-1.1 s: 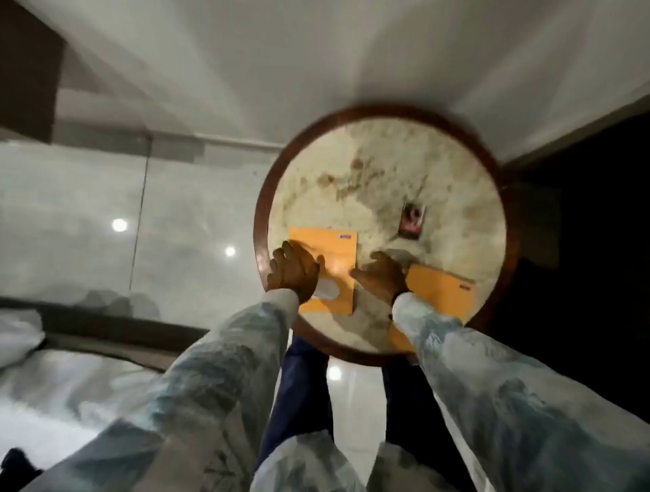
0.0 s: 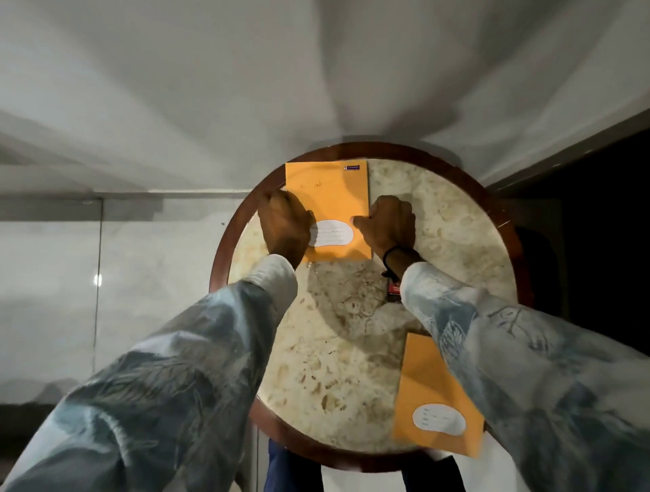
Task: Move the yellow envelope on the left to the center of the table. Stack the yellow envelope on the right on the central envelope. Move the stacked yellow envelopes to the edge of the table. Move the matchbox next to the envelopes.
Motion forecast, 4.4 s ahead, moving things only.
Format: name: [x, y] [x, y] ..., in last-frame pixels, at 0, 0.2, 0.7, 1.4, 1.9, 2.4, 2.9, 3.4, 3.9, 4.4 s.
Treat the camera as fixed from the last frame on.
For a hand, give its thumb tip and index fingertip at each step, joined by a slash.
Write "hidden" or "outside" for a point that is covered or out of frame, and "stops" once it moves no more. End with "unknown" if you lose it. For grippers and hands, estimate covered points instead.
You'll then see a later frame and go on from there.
yellow envelope with white label: [328, 210] [328, 207] [328, 207] [328, 207] [328, 207] [347, 187] [342, 187] hidden hidden hidden
yellow envelope with white label: [442, 394] [442, 394] [451, 395] [357, 254] [328, 213] [343, 196] [341, 192] [335, 212] stops
small red and black matchbox: [395, 286] [395, 286] [395, 286] [395, 286] [395, 286] [395, 286] [395, 286] [395, 286] [401, 276] [419, 196]
left hand: [310, 212]/[289, 206] [308, 219]/[297, 215] [423, 393]/[403, 382] [330, 248]/[317, 252] [312, 214]/[283, 198] [318, 206]/[301, 176] [313, 204]/[295, 175] [316, 215]/[293, 211] [355, 214]/[334, 184] [353, 216]/[332, 185]
right hand: [355, 219]/[369, 218] [377, 227]/[387, 235] [463, 403]/[491, 401] [383, 255]/[389, 252] [347, 212]/[364, 207] [362, 181]/[376, 162] [360, 202]/[383, 180] [348, 211]/[369, 212] [382, 287]/[413, 266] [403, 207]/[432, 189]

